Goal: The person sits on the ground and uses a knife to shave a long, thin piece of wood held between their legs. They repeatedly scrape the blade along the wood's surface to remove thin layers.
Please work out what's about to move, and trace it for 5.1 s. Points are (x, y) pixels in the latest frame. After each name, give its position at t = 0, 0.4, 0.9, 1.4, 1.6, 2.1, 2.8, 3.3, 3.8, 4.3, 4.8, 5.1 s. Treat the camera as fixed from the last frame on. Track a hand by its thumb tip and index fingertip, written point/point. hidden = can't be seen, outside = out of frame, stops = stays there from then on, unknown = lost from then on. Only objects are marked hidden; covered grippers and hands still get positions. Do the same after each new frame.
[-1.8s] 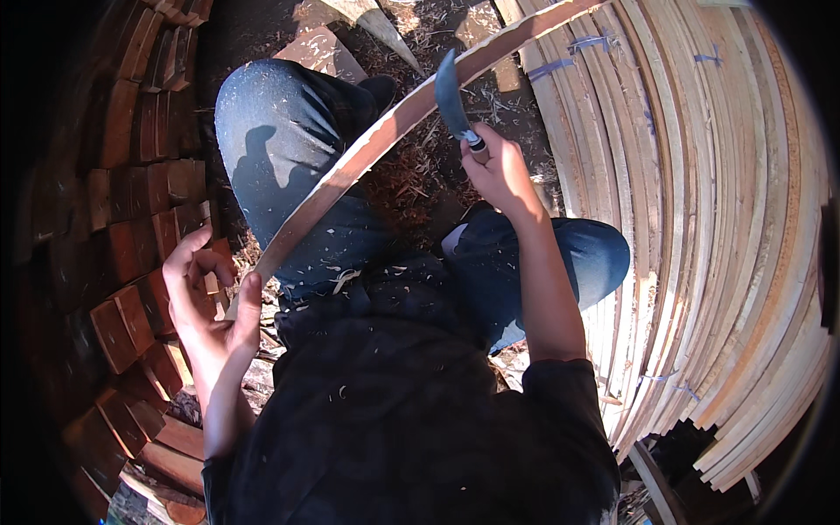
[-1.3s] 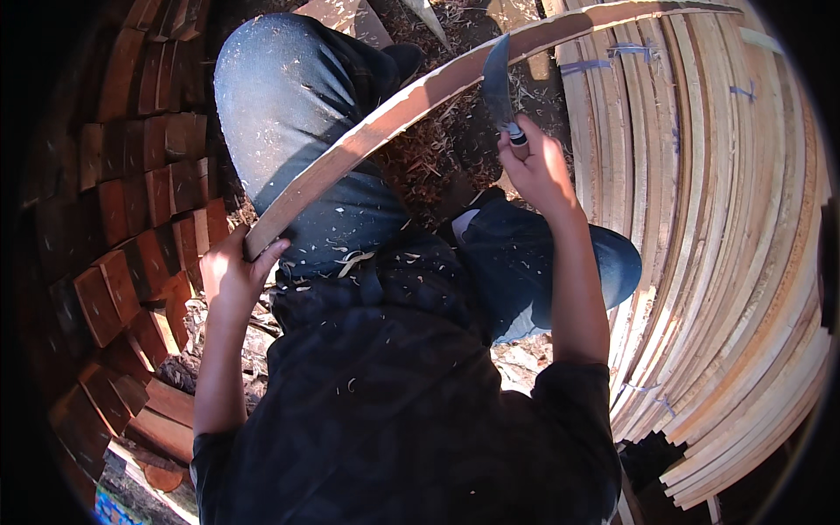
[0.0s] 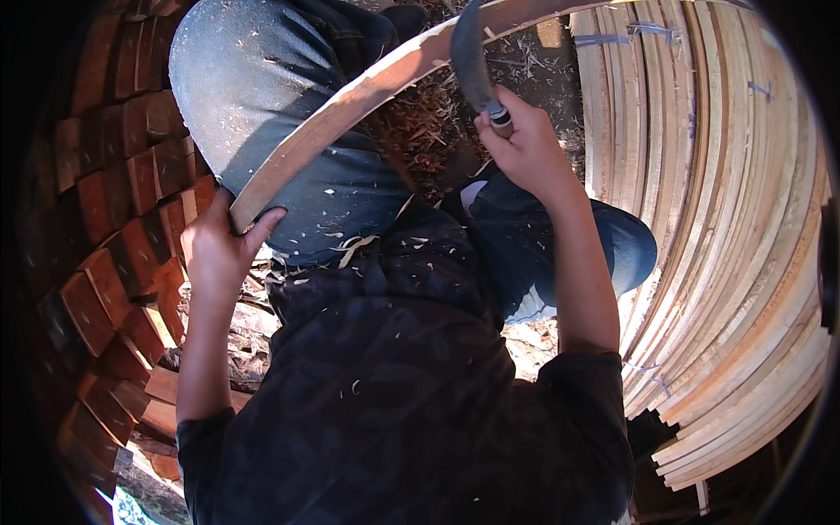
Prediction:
long thin wooden slat: (407, 63) (401, 65) (402, 71) (413, 55) (423, 43) (417, 78) (423, 66) stops
curved knife with wooden handle: (472, 74) (466, 74) (506, 74) (554, 188) (466, 102) (465, 86) (490, 68) (519, 57) (520, 54) (507, 58) (498, 54) (500, 54)
left hand: (281, 211)/(240, 194) (279, 214)/(238, 197) (283, 216)/(243, 190) (290, 226)/(241, 191) (292, 230)/(242, 191) (296, 237)/(244, 201) (292, 232)/(243, 193) (296, 229)/(241, 192) (296, 229)/(239, 202) (296, 229)/(239, 199) (299, 228)/(242, 203) (302, 224)/(241, 207)
right hand: (490, 108)/(502, 105) (481, 113)/(488, 105) (489, 127)/(496, 105) (543, 220)/(522, 206) (470, 154)/(483, 158) (510, 102)/(527, 117) (505, 104)/(514, 109) (510, 97)/(520, 90) (516, 99)/(527, 92) (512, 99)/(525, 91) (499, 99)/(517, 84) (504, 100)/(519, 87)

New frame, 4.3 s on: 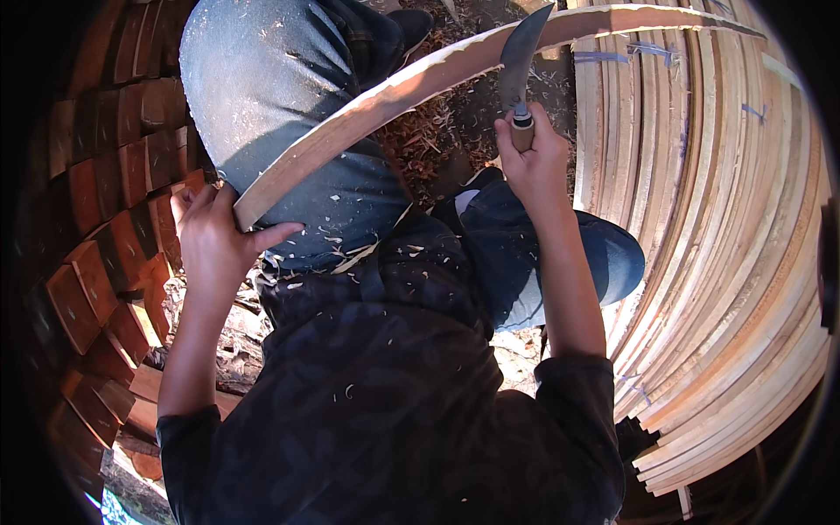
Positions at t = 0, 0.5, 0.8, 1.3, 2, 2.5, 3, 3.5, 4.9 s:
long thin wooden slat: (430, 76) (427, 80) (428, 76) (421, 82) (442, 69) (421, 83) (417, 81) (415, 82) (412, 71)
curved knife with wooden handle: (514, 75) (507, 70) (509, 70) (591, 73) (425, 106) (522, 79) (538, 82) (550, 81) (384, 134)
right hand: (516, 115)/(529, 108) (503, 114)/(522, 101) (508, 116)/(523, 105) (508, 114)/(522, 107) (464, 138)/(477, 126) (459, 138)/(471, 122) (454, 139)/(464, 126) (450, 138)/(462, 129) (420, 165)/(422, 162)

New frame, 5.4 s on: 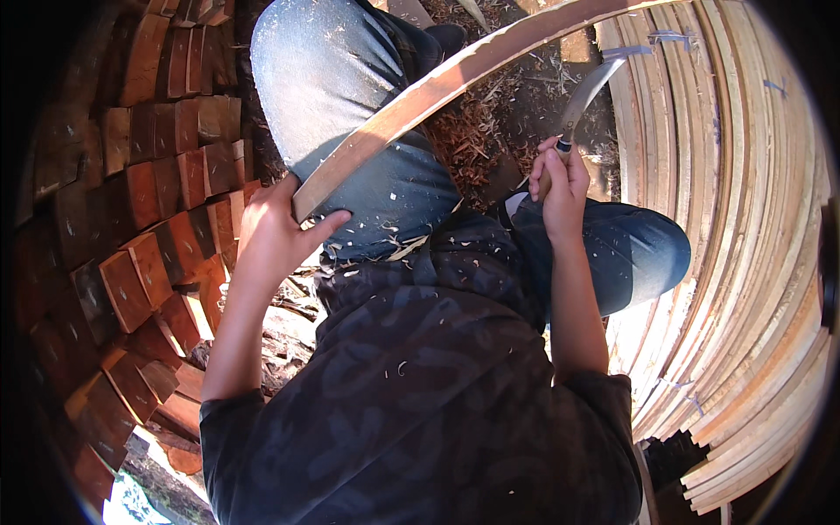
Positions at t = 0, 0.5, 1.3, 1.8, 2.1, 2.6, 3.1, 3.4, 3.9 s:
long thin wooden slat: (453, 76) (440, 69) (425, 73) (438, 65) (407, 84) (408, 83) (422, 71) (399, 86) (423, 69)
curved knife with wooden handle: (577, 108) (559, 95) (421, 129) (426, 115) (438, 94) (444, 108) (419, 120) (427, 132) (412, 122)
left hand: (342, 218)/(301, 194) (297, 229)/(277, 233) (312, 209)/(282, 198) stops
right hand: (542, 151)/(541, 150) (560, 148)/(541, 137) (476, 183)/(464, 154) (470, 169)/(456, 141) (482, 150)/(461, 127) (481, 161)/(464, 136) (475, 157)/(454, 146) (480, 177)/(442, 176) (480, 158)/(462, 138)

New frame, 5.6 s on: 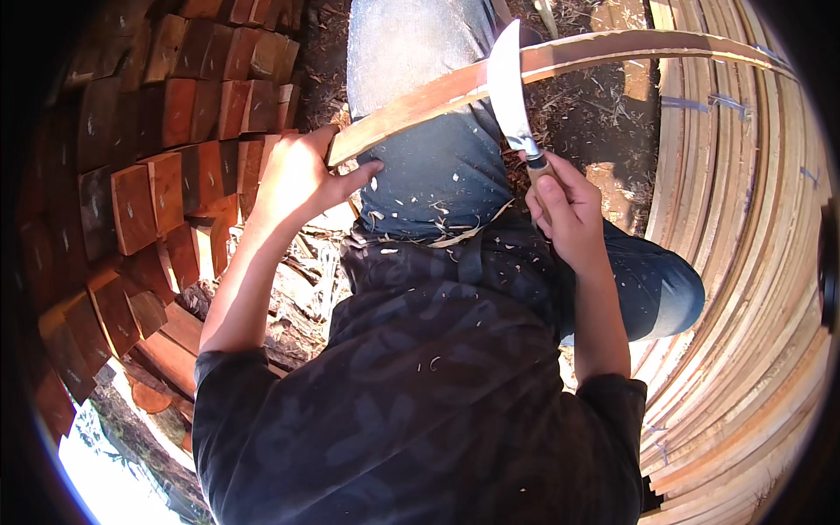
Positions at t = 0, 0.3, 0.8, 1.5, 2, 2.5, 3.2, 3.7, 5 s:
long thin wooden slat: (528, 64) (487, 76) (505, 71) (509, 69) (501, 67) (503, 71) (507, 72) (505, 74) (512, 73)
curved knife with wooden handle: (511, 109) (517, 99) (546, 101) (485, 132) (481, 133) (558, 105) (620, 97) (622, 89) (566, 101)
right hand: (547, 174)/(530, 149) (529, 177)/(507, 154) (559, 169)/(541, 141) (543, 183)/(524, 160) (566, 169)/(545, 145) (592, 164)/(575, 138) (611, 155)/(599, 126) (602, 156)/(591, 125) (604, 158)/(593, 129)

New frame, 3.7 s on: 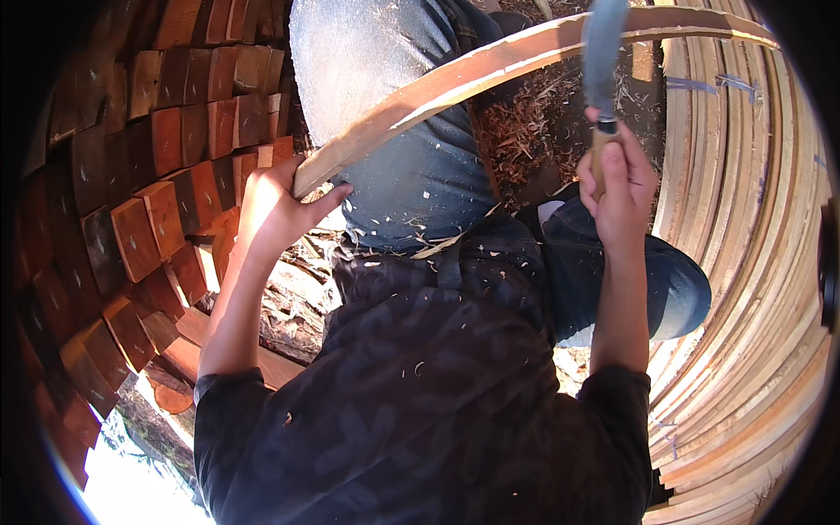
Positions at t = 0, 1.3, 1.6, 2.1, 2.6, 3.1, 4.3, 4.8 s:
long thin wooden slat: (472, 72) (481, 70) (482, 72) (487, 70) stops
curved knife with wooden handle: (600, 76) (536, 96) (526, 107) (553, 92) (491, 129) (585, 88) (603, 82) (609, 74)
right hand: (580, 156)/(569, 121) (582, 159)/(571, 124) (572, 183)/(564, 146) (601, 146)/(566, 144) (584, 149)/(564, 147) (642, 140)/(604, 132) (656, 141)/(620, 124) (599, 160)/(576, 135)

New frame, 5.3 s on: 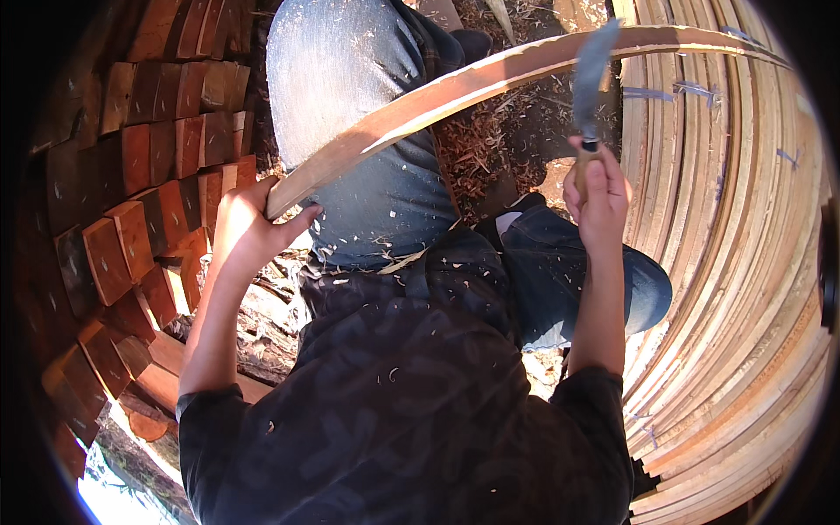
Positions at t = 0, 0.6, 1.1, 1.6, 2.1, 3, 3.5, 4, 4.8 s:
long thin wooden slat: (457, 89) (478, 81) (477, 81) (474, 85) (474, 82) (473, 81) stops
curved knife with wooden handle: (585, 102) (579, 91) (582, 92) (451, 174) (545, 113) (643, 89) (602, 98) (574, 97) (660, 75)
right hand: (600, 163)/(577, 140) (615, 148)/(584, 131) (620, 149)/(587, 133) (560, 169)/(533, 153) (589, 167)/(564, 148) (596, 147)/(575, 128) (601, 152)/(583, 141) (599, 148)/(575, 145) (620, 130)/(597, 125)

